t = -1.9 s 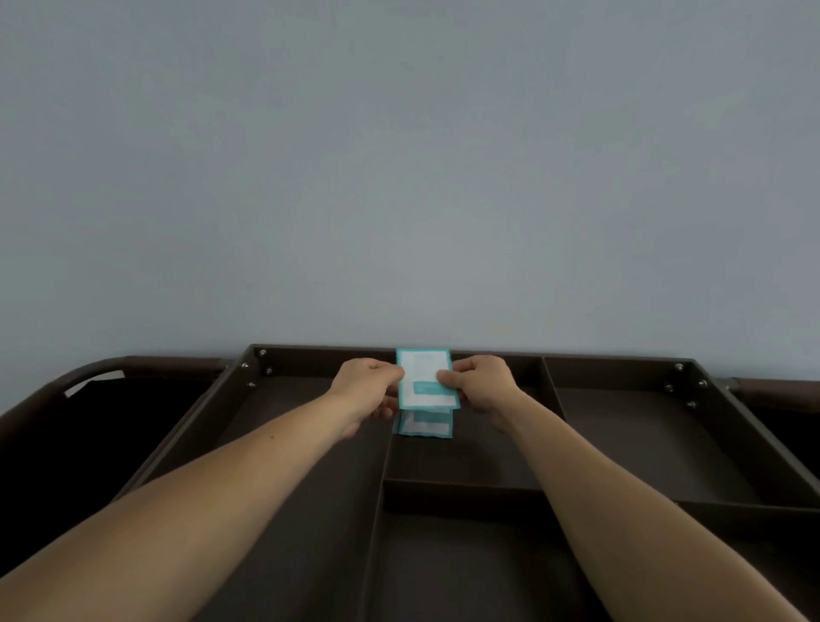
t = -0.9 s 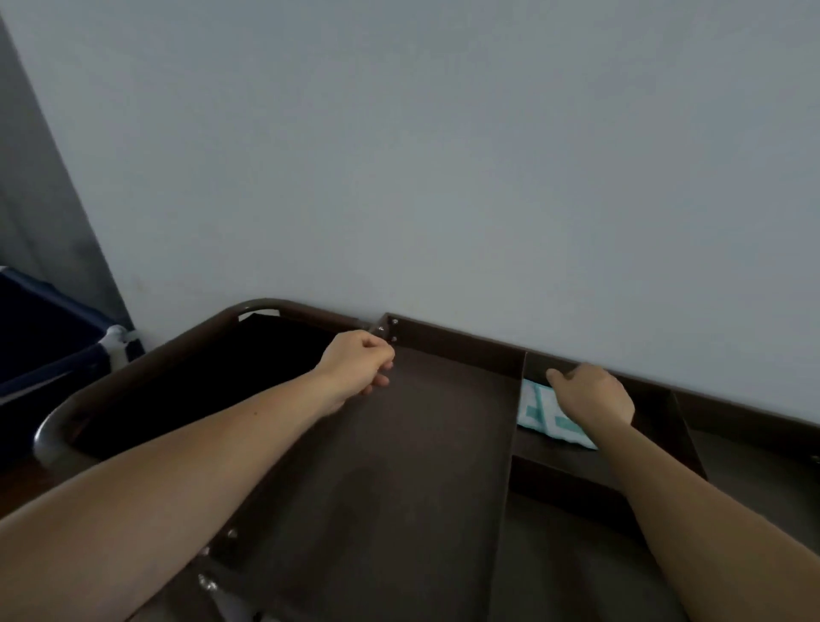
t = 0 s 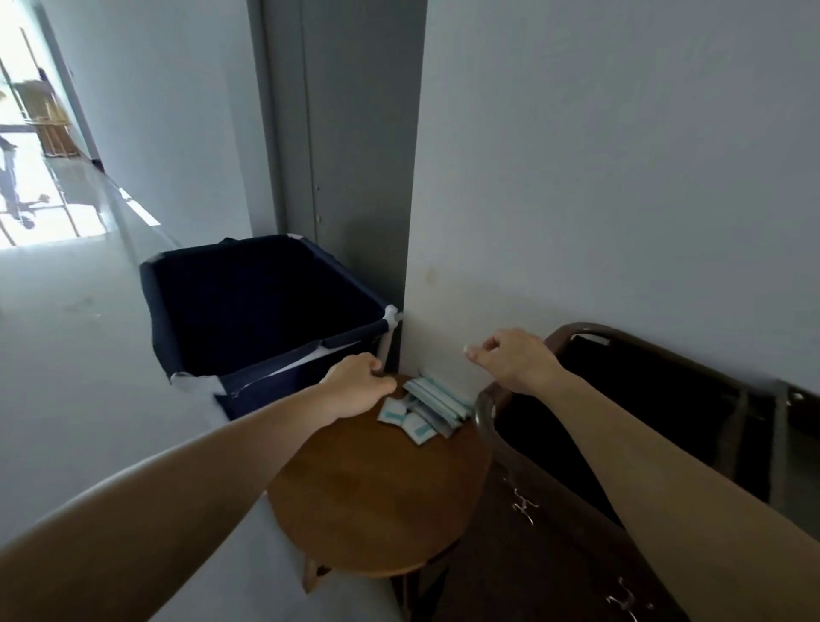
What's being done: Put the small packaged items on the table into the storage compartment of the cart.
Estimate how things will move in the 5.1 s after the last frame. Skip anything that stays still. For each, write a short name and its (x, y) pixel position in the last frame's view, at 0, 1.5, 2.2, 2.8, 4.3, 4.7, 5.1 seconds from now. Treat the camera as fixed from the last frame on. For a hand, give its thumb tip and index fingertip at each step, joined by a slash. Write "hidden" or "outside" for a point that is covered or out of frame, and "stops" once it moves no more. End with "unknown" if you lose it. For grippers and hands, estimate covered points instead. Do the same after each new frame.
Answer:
small white and teal sachet: (392, 412) (392, 412) (379, 417) (375, 421) (487, 317) (817, 594) outside
small white and teal sachet: (418, 428) (418, 428) (418, 428) (402, 434) (506, 375) outside hidden
left hand: (394, 381)/(385, 371) (375, 393)/(372, 396) (378, 415)/(379, 415) (374, 417)/(374, 417) (483, 295)/(474, 304) (812, 542)/(806, 552) outside
right hand: (463, 345)/(484, 365) (389, 404)/(411, 416) (382, 418)/(386, 418) (395, 442)/(408, 440) (529, 378)/(530, 384) outside unknown

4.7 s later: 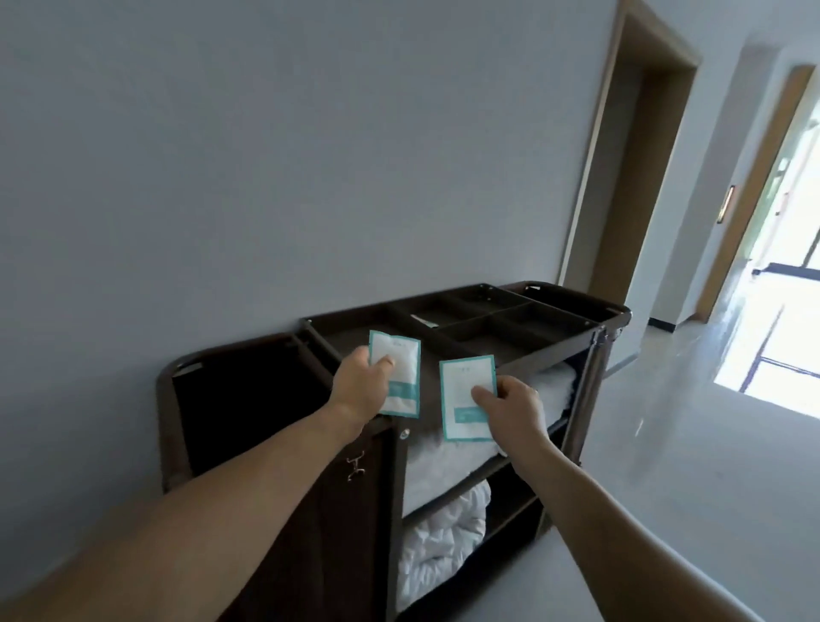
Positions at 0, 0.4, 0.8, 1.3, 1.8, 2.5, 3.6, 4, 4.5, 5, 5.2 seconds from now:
small white and teal sachet: (395, 373) (458, 358) (468, 322) (400, 303) (397, 303) (414, 302) (426, 323) hidden hidden hidden hidden
small white and teal sachet: (468, 399) (539, 382) (522, 331) (459, 299) (432, 308) (449, 298) (449, 298) hidden hidden hidden hidden
left hand: (385, 356)/(385, 363) (453, 346)/(455, 351) (461, 313)/(461, 312) (393, 297)/(394, 297) (391, 298)/(393, 299) (407, 296)/(411, 297) (394, 297)/(396, 300) (372, 306)/(376, 308) (208, 459)/(203, 473) outside outside
right hand: (476, 388)/(477, 396) (542, 374)/(547, 374) (522, 329)/(529, 325) (455, 301)/(458, 301) (424, 313)/(429, 313) (418, 282)/(422, 294) (430, 317)/(434, 314) (416, 304)/(410, 298) (269, 395)/(250, 386) (29, 538)/(33, 509) outside

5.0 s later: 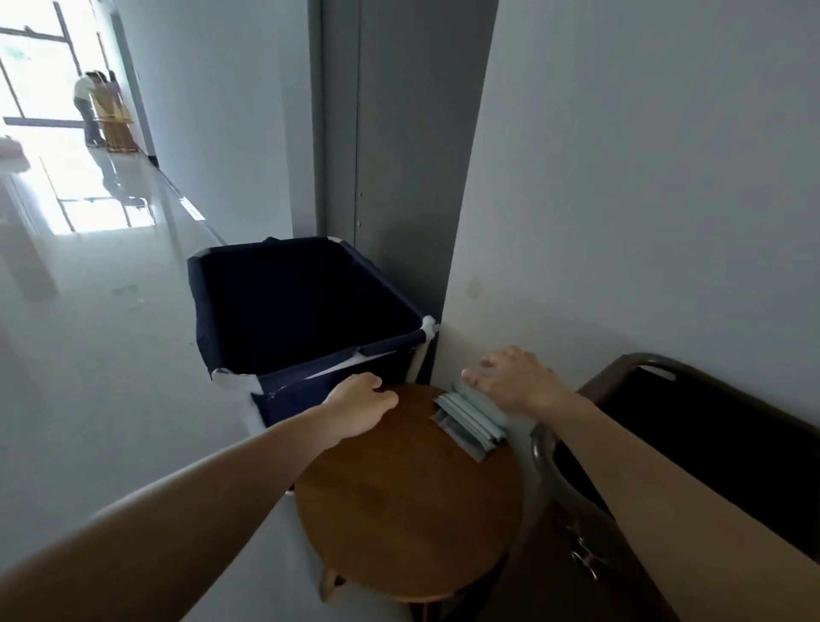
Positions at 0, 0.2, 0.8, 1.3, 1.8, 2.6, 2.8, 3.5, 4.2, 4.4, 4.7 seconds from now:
long white and teal packet: hidden hidden hidden hidden (469, 402) (451, 399) (444, 404) (432, 399) (496, 306) (547, 313) (754, 450)
long white and teal packet: hidden hidden hidden hidden (472, 386) (466, 402) (463, 403) (464, 436) (522, 344) (579, 367) outside
stack of long white and teal packets: (466, 422) (466, 422) (466, 422) (466, 422) (465, 421) (448, 422) (443, 432) (443, 432) (443, 432) (443, 432) hidden
left hand: (394, 394)/(378, 376) (383, 356)/(378, 365) (423, 339)/(419, 349) (446, 371)/(444, 379) (457, 388)/(456, 388) (456, 400)/(455, 403) (442, 405)/(444, 404) (438, 394)/(438, 395) (500, 306)/(495, 310) (556, 309)/(550, 313) (782, 442)/(777, 449)
right hand: (462, 370)/(482, 360) (440, 336)/(458, 337) (465, 358)/(480, 361) (481, 391)/(493, 395) (494, 418)/(495, 420) (461, 420)/(462, 419) (470, 413)/(470, 421) (453, 439)/(463, 444) (508, 340)/(513, 342) (566, 361)/(582, 361) outside

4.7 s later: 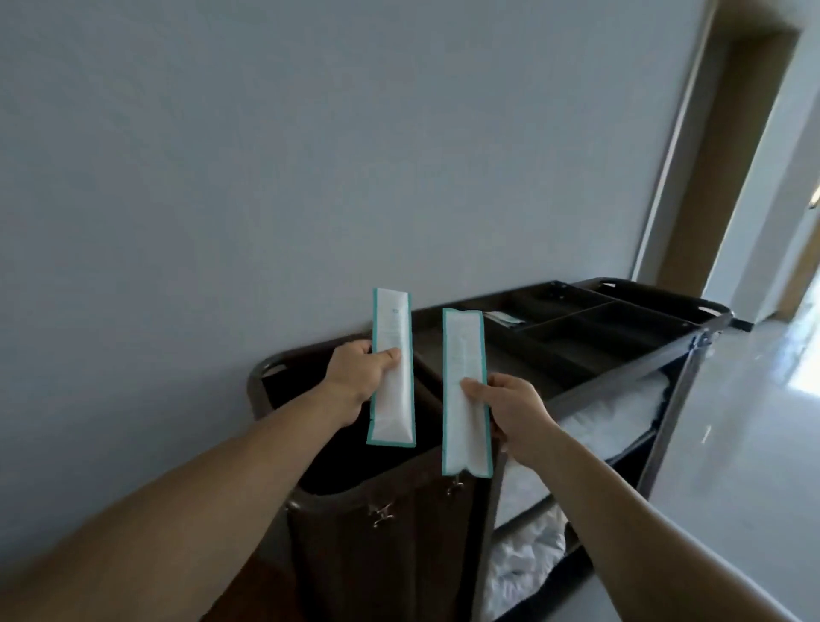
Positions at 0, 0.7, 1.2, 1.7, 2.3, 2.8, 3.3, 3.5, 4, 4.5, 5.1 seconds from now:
long white and teal packet: (392, 368) (581, 311) (557, 289) (550, 279) (553, 280) (568, 280) (555, 300) (558, 302) (556, 307) (566, 295) hidden
long white and teal packet: (466, 392) (636, 330) (592, 287) (547, 303) (537, 317) (538, 316) (540, 315) (540, 315) (540, 315) hidden hidden
left hand: (398, 355)/(395, 359) (574, 304)/(569, 304) (549, 289)/(545, 289) (533, 283)/(531, 283) (535, 283)/(532, 283) (550, 282)/(553, 281) (537, 280)/(538, 280) (537, 282)/(538, 282) (541, 284)/(543, 286) (530, 291)/(528, 290) (482, 524)/(410, 562)
right hand: (460, 383)/(462, 392) (628, 323)/(627, 329) (588, 287)/(589, 287) (547, 303)/(548, 307) (540, 320)/(542, 321) (554, 287)/(552, 294) (547, 312)/(553, 313) (549, 314)/(557, 311) (552, 319)/(554, 320) (537, 300)/(531, 297) (470, 446)/(431, 435)

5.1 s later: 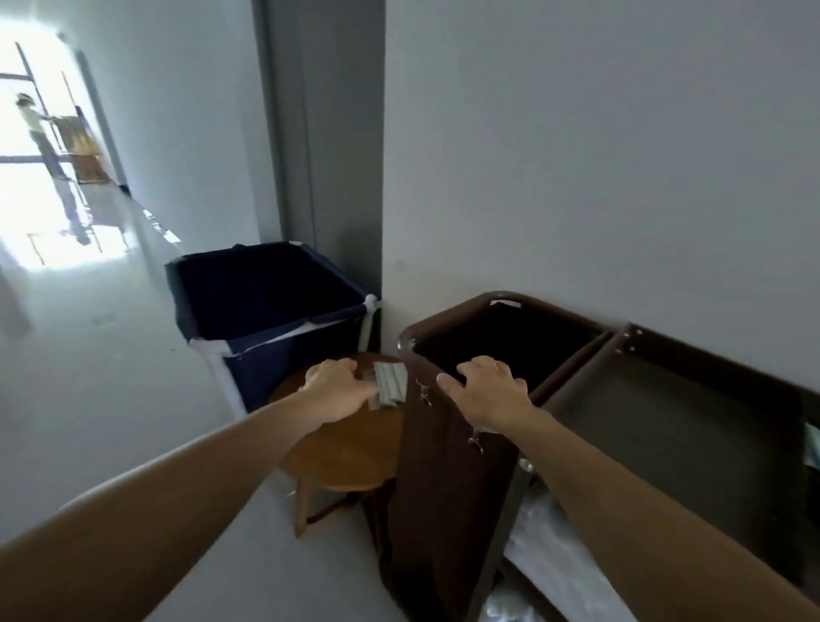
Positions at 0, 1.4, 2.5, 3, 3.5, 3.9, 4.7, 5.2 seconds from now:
long white and teal packet: hidden (359, 324) (389, 372) (366, 370) (369, 351) (372, 300) (586, 394) outside
long white and teal packet: hidden (378, 339) (404, 373) (393, 384) (393, 380) (389, 322) (545, 491) outside
left hand: (376, 385)/(357, 368) (349, 319)/(341, 321) (386, 368)/(384, 371) (369, 367)/(370, 369) (372, 349)/(371, 349) (374, 297)/(374, 295) (564, 367)/(576, 374) outside
right hand: (441, 373)/(458, 364) (383, 342)/(395, 351) (395, 386)/(401, 390) (389, 393)/(404, 396) (384, 388)/(389, 385) (378, 326)/(390, 330) (565, 490)/(581, 513) outside

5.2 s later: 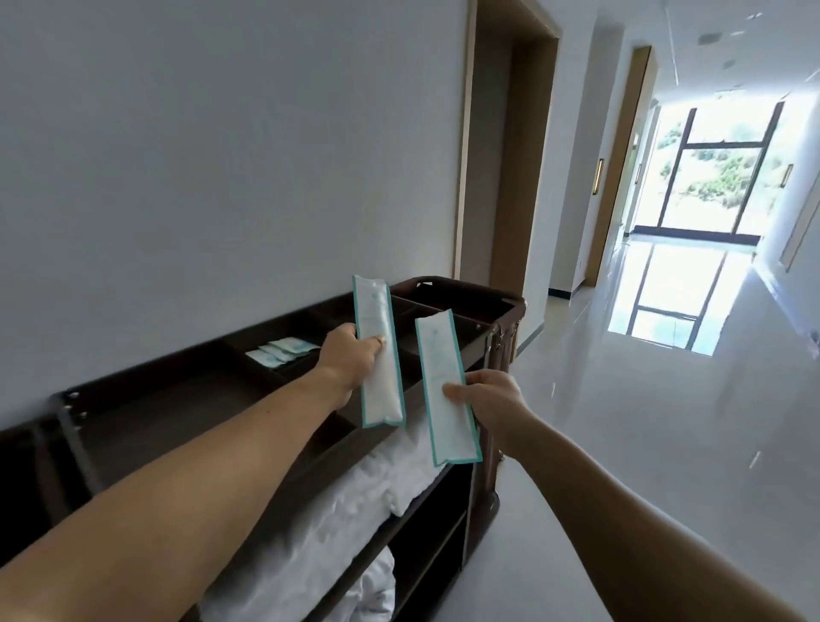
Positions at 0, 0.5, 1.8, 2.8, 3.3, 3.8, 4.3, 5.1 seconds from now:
long white and teal packet: (378, 351) (344, 305) (347, 290) (372, 306) (373, 313) (371, 314) (381, 305) hidden
long white and teal packet: (447, 387) (397, 308) (357, 327) (359, 319) (359, 319) (359, 319) (359, 319) hidden
left hand: (380, 336)/(374, 337) (342, 298)/(342, 298) (333, 293)/(329, 295) (335, 294)/(339, 292) (331, 295)/(335, 295) (335, 301)/(340, 297) (292, 326)/(295, 330) outside
right hand: (441, 392)/(450, 392) (396, 311)/(399, 311) (361, 331)/(364, 332) (367, 311)/(370, 320) (367, 325)/(379, 323) (365, 331)/(356, 327) (315, 328)/(313, 338) outside

